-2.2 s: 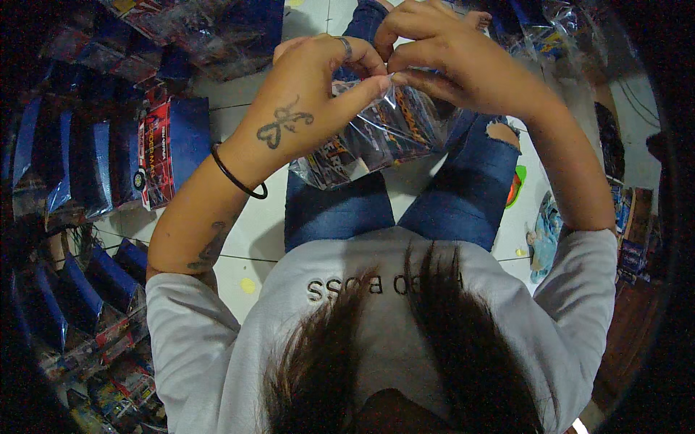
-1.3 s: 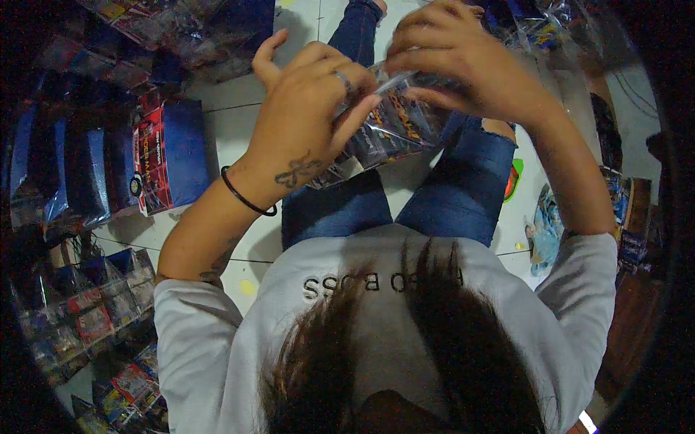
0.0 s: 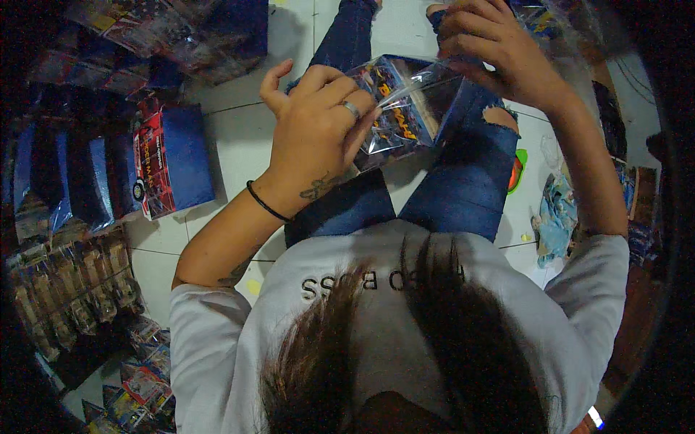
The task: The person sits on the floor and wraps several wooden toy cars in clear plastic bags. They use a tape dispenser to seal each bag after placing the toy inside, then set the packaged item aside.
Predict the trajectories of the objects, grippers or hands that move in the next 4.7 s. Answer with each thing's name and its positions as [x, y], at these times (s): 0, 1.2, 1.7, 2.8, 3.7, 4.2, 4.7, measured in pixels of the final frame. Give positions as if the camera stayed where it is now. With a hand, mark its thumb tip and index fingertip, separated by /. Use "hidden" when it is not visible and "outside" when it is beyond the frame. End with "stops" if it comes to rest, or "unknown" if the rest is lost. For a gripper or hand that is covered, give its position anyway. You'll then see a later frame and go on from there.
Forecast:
purple and blue toy truck in clear bag: [386, 114] [400, 138] [390, 137] [364, 199] [388, 159] [361, 191] [338, 182]
green and orange tape dispenser: [517, 170] [517, 170] [517, 170] [517, 170] [512, 164] [342, 138] [359, 139]
left hand: [367, 117]/[365, 108] [379, 107]/[370, 101] [372, 123]/[369, 119] [344, 149]/[348, 141] [384, 176]/[388, 134] stops
right hand: [443, 77]/[437, 58] [411, 116]/[396, 99] [445, 94]/[438, 73] [380, 170]/[360, 146] [510, 165]/[508, 170] [364, 62]/[366, 32] [393, 78]/[398, 47]

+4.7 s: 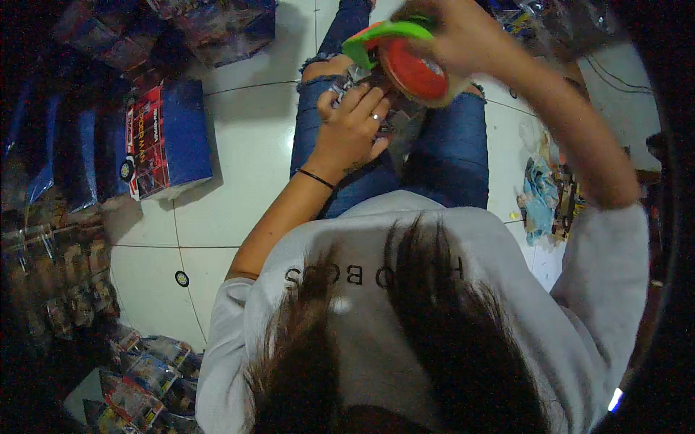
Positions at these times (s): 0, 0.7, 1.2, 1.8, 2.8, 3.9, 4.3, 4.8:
purple and blue toy truck in clear bag: [386, 98] [398, 64] [389, 78] [404, 62] [160, 124] [138, 135] stops
green and orange tape dispenser: [404, 63] [411, 167] [497, 154] [489, 160] stops
left hand: [388, 138]/[394, 99] [378, 112]/[378, 66] [371, 162]/[391, 141] [286, 50]/[257, 11] [142, 203]/[145, 190] [474, 26]/outside outside [286, 66]/[330, 75]
right hand: [409, 43]/[411, 23] [419, 171]/[415, 143] [504, 154]/[508, 156] [438, 45]/[410, 44] [209, 101]/[203, 101] unknown

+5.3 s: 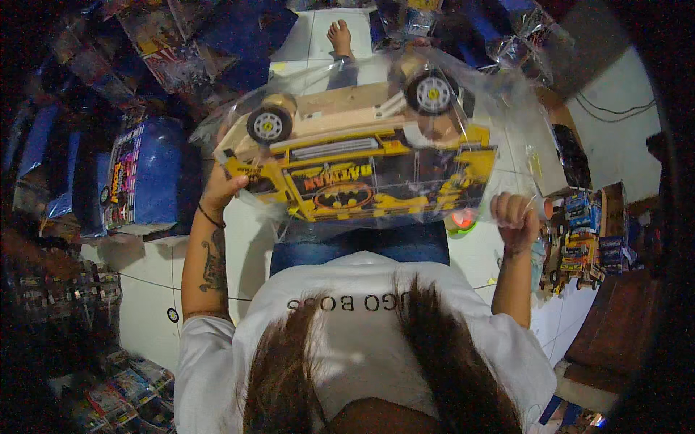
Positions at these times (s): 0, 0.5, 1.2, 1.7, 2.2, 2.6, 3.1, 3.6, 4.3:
yellow Batman toy truck in clear bag: [358, 152] [371, 188] [376, 187] [458, 79] [408, 126] [365, 117] [347, 116] [346, 129] [404, 135]
left hand: [243, 178]/[245, 143] [217, 168]/[213, 122] [131, 132]/[158, 145] [323, 110]/[269, 53] [340, 78]/[345, 91] [244, 83]/[261, 90] [237, 97]/[256, 99] [241, 97]/[262, 95] [310, 116]/[322, 113]
right hand: [538, 214]/[520, 220] [549, 159]/[525, 162] [575, 125]/[558, 142] outside [377, 79]/[379, 59] [422, 10]/outside [399, 100]/[405, 75] [359, 79]/[361, 58] [483, 111]/[486, 93]

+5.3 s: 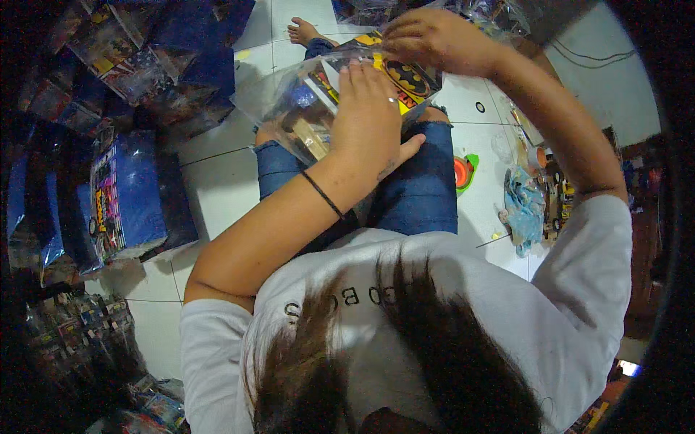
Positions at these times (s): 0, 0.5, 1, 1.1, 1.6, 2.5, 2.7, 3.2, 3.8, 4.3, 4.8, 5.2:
yellow Batman toy truck in clear bag: [347, 103] [355, 96] [362, 99] [364, 100] [360, 106] [360, 100] [358, 96] [377, 94] [321, 68] [358, 118] [350, 115] [345, 124]
green and orange tape dispenser: [465, 174] [465, 174] [464, 171] [465, 170] [371, 30] [470, 219] [403, 205] [464, 171] [485, 160] hidden hidden hidden
left hand: [412, 133]/[376, 70] [440, 148]/[405, 93] [405, 139]/[393, 108] [403, 137]/[394, 107] [398, 145]/[396, 122] [390, 138]/[392, 121] [389, 145]/[426, 115] [321, 144]/[352, 125] outside [233, 120]/[238, 133] [344, 113]/[336, 92] [360, 105]/[351, 98]
right hand: [405, 59]/[385, 45] [412, 99]/[388, 73] [454, 169]/[476, 175] [459, 175]/[464, 182] [398, 7]/outside [487, 233]/[483, 187] [416, 212]/[410, 186] [462, 169]/[486, 166] [385, 165]/[383, 153] [449, 77]/[447, 72] [373, 103]/[372, 97] [358, 99]/[360, 95]

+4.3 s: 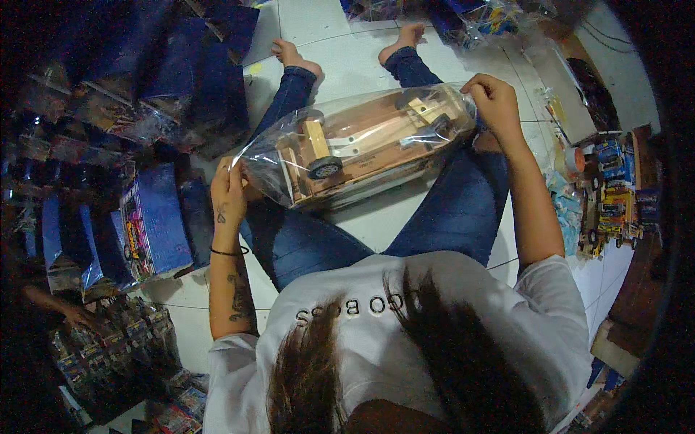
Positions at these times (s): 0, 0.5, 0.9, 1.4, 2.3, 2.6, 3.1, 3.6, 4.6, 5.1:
yellow Batman toy truck in clear bag: [364, 146] [355, 143] [355, 147] [364, 141] [364, 139] [362, 141] [363, 141] [369, 134] [383, 150] [374, 176]
green and orange tape dispenser: hidden hidden hidden [511, 168] [354, 83] [349, 80] [411, 226] [533, 174] [481, 174] [481, 174]
left hand: [238, 159]/[246, 168] [346, 145]/[334, 121] [368, 127]/[359, 118] [360, 129]/[356, 128] [373, 127]/[373, 129] [374, 126]/[373, 129] [370, 116]/[364, 119] [373, 96]/[362, 89] [334, 146]/[348, 146] [368, 241]/[343, 175]
right hand: [468, 84]/[465, 77] [382, 123]/[380, 116] [367, 118]/[370, 112] [499, 175]/[507, 185] [358, 60]/[369, 49] [351, 62]/[362, 47] [429, 229]/[434, 197] [533, 186]/[547, 175] [419, 77]/[382, 97] [361, 25]/outside

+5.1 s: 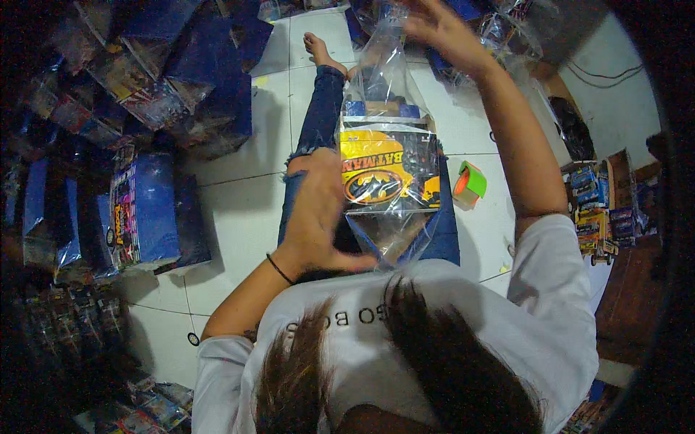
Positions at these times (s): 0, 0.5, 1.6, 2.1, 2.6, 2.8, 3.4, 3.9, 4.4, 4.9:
yellow Batman toy truck in clear bag: [389, 171] [387, 167] [394, 180] [382, 155] [389, 153] [388, 155] [387, 153] [388, 157] [389, 153] [387, 163]
green and orange tape dispenser: [469, 186] [469, 186] [337, 141] [505, 43] [468, 178] [468, 178] [468, 178] [468, 178] [481, 91] [346, 130]
left hand: [376, 233]/[364, 166] [391, 258]/[418, 181] [392, 252]/[407, 173] [372, 253]/[376, 172] [378, 249]/[410, 178] [382, 251]/[410, 166] [392, 248]/[417, 161] [386, 243]/[402, 156] [393, 235]/[405, 161] [392, 254]/[401, 163]
right hand: [390, 46]/[382, 9] [392, 177]/[380, 151] [381, 145]/[346, 123] [525, 69]/[512, 40] [465, 149]/[492, 130] [382, 92]/[375, 61] [388, 159]/[380, 132] [480, 171]/[489, 175] [497, 109]/[499, 91] [350, 132]/[299, 139]

